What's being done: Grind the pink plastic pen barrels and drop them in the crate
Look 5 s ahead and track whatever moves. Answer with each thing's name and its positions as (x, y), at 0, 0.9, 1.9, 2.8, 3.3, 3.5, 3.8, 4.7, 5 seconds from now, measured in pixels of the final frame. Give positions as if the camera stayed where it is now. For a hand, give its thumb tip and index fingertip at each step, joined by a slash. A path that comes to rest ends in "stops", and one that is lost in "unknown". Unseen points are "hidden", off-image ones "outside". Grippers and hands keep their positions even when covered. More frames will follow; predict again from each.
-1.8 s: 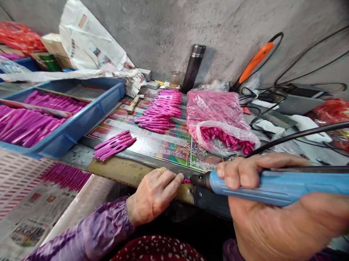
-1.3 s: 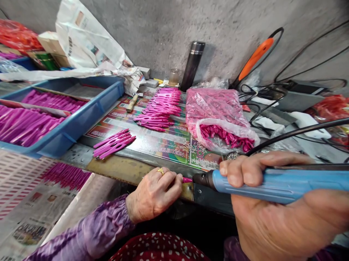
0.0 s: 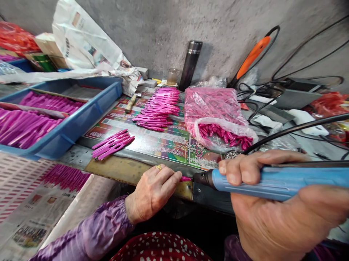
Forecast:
blue electric rotary tool: (278, 183) (277, 183) (293, 196) (295, 196) (296, 198) (289, 194) (283, 190) (278, 198) (288, 198)
left hand: (176, 180)/(183, 175) (176, 181)/(181, 176) (177, 183)/(183, 179) (175, 181)/(183, 179) (177, 182)/(181, 181) (176, 180)/(179, 183) (176, 180)/(178, 184) (175, 178)/(181, 176) (174, 178)/(179, 179)

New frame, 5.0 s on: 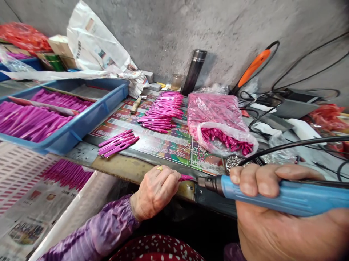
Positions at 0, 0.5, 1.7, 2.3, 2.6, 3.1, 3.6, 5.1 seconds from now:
blue electric rotary tool: (288, 197) (276, 198) (272, 184) (279, 188) (292, 200) (282, 230) (256, 224) (218, 204)
pink plastic pen barrel: (183, 178) (185, 178) (186, 182) (186, 181) (185, 177) (169, 197) (166, 208) (175, 195)
left hand: (177, 179)/(182, 180) (177, 179)/(183, 177) (179, 183)/(187, 178) (179, 183)/(185, 179) (180, 180)/(184, 178) (179, 199)/(176, 204) (181, 202)/(173, 204) (180, 198)/(176, 204)

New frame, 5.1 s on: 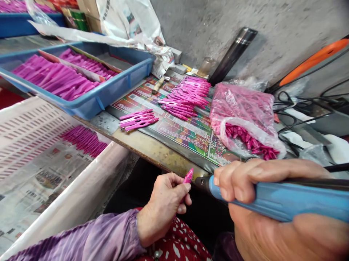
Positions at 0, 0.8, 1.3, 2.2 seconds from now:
blue electric rotary tool: (278, 199) (275, 199) (274, 199) (271, 198)

